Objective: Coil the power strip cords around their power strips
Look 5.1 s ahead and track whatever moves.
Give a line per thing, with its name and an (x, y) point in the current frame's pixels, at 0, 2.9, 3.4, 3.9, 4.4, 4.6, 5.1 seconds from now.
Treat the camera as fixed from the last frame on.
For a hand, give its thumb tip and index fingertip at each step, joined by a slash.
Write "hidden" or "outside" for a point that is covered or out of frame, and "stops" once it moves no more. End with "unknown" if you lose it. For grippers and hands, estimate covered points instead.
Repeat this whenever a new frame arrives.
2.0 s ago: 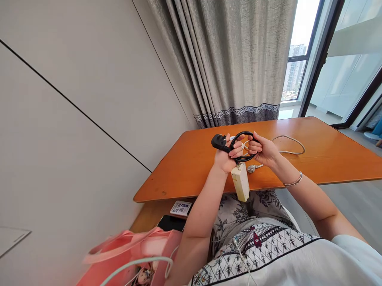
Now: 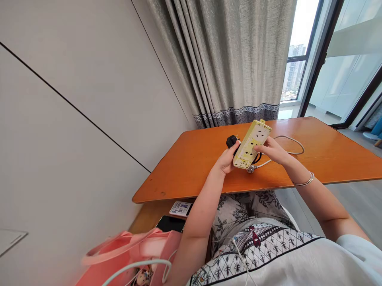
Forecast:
yellowish power strip with black cord: (252, 145) (292, 126) stops
left hand: (240, 140)/(248, 143) (249, 155)/(247, 156) (249, 156)/(248, 158) (250, 158)/(249, 160) stops
right hand: (251, 147)/(247, 140) (291, 129)/(290, 130) (281, 135)/(281, 137) (282, 133)/(287, 123) (281, 134)/(286, 128) stops

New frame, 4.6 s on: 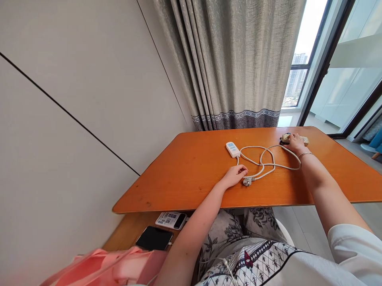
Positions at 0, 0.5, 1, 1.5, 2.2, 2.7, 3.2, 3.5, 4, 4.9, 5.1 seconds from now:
white power strip with blue sockets and white cord: (233, 149) (233, 149) (233, 149) (233, 149) (233, 149) (233, 149) (232, 150) (226, 152) (228, 155) (223, 169) (227, 170)
left hand: (248, 171)/(248, 173) (249, 173)/(249, 174) (248, 172)/(248, 174) (247, 172)/(248, 174) (248, 172)/(249, 174) (247, 172)/(249, 174) (252, 177)/(249, 180) (212, 148)/(211, 159) (245, 161)/(242, 166) (212, 139)/(217, 138) (229, 148)/(235, 144)
right hand: (282, 145)/(289, 137) (283, 146)/(287, 136) (284, 148)/(283, 137) (291, 142)/(286, 139) (283, 145)/(286, 147) (284, 144)/(285, 143) (278, 173)/(274, 174) (304, 157)/(299, 156) (249, 171)/(246, 158) (257, 172)/(256, 160) (250, 180)/(248, 176)

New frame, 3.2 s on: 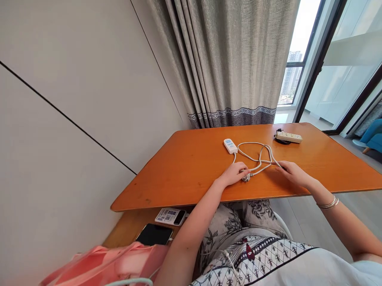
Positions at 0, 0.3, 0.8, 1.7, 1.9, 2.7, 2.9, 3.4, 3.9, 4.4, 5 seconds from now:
white power strip with blue sockets and white cord: (230, 146) (225, 148) (226, 150) (222, 164) (226, 164) (235, 195) (237, 202) (231, 189) (229, 176) (220, 170) (234, 202)
left hand: (250, 171)/(248, 175) (211, 144)/(210, 154) (243, 155)/(240, 160) (212, 133)/(216, 133) (228, 142)/(234, 139) (241, 155)/(238, 170) (240, 156)/(239, 170) (190, 141)/(206, 158) (203, 152)/(220, 160) (205, 151)/(212, 160) (238, 163)/(247, 172)
right hand: (275, 167)/(271, 168) (299, 151)/(294, 151) (247, 165)/(244, 152) (255, 166)/(254, 155) (248, 173)/(247, 170) (242, 151)/(248, 158) (247, 146)/(252, 160) (250, 166)/(244, 157) (250, 185)/(242, 165) (253, 176)/(243, 172) (238, 170)/(236, 159)

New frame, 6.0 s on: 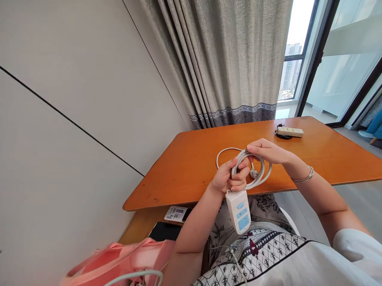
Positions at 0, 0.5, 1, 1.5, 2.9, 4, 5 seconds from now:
white power strip with blue sockets and white cord: (239, 211) (233, 197) (231, 196) (229, 180) (233, 199) (231, 181) (231, 186)
left hand: (240, 156)/(237, 170) (193, 139)/(202, 153) (189, 140)/(199, 156) (180, 140)/(192, 155) (234, 155)/(239, 167) (181, 140)/(197, 155) (242, 156)/(240, 161)
right hand: (245, 148)/(253, 161) (244, 168)/(247, 172) (250, 163)/(241, 163) (246, 174)/(236, 165) (239, 156)/(232, 151) (249, 174)/(245, 159) (248, 177)/(243, 177)

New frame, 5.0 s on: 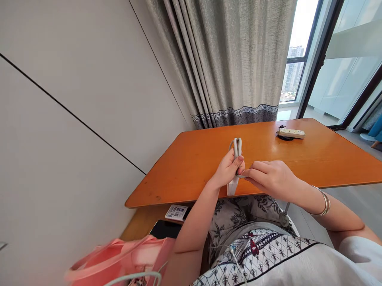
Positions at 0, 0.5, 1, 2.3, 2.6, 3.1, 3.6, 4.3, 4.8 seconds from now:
white power strip with blue sockets and white cord: (233, 184) (238, 207) (241, 197) (236, 182) (246, 206) (246, 205) (244, 201) (242, 181) (246, 157)
left hand: (244, 155)/(241, 159) (239, 162)/(246, 179) (208, 147)/(221, 163) (229, 160)/(236, 166) (219, 146)/(227, 161) (213, 150)/(227, 145) (239, 157)/(244, 150) (226, 150)/(222, 146) (231, 155)/(237, 153)
right hand: (250, 175)/(244, 175) (253, 159)/(252, 156) (242, 171)/(237, 168) (235, 221)/(237, 188) (247, 154)/(244, 144) (254, 147)/(255, 156) (258, 141)/(256, 154) (244, 198)/(244, 184) (255, 147)/(252, 137)

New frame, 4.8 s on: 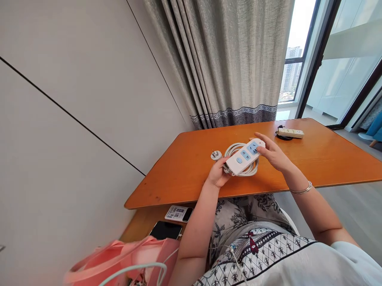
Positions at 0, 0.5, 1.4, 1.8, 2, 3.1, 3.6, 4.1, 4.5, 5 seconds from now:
white power strip with blue sockets and white cord: (245, 156) (244, 159) (248, 156) (249, 155) (247, 157) (303, 149) (306, 150) stops
left hand: (231, 155)/(236, 153) (231, 153)/(236, 154) (224, 150)/(236, 153) (223, 153)/(234, 155) (222, 157)/(234, 161) (245, 167)/(243, 165) (247, 170)/(247, 168) (248, 172)/(249, 170) (249, 176)/(249, 171) (250, 177)/(250, 171)
right hand: (254, 147)/(251, 136) (248, 156)/(248, 159) (252, 156)/(250, 156) (253, 155)/(252, 155) (251, 158)/(250, 156) (308, 149)/(308, 150) (312, 151)/(323, 152) (307, 151)/(314, 146) (258, 179)/(257, 169) (258, 178)/(258, 169)

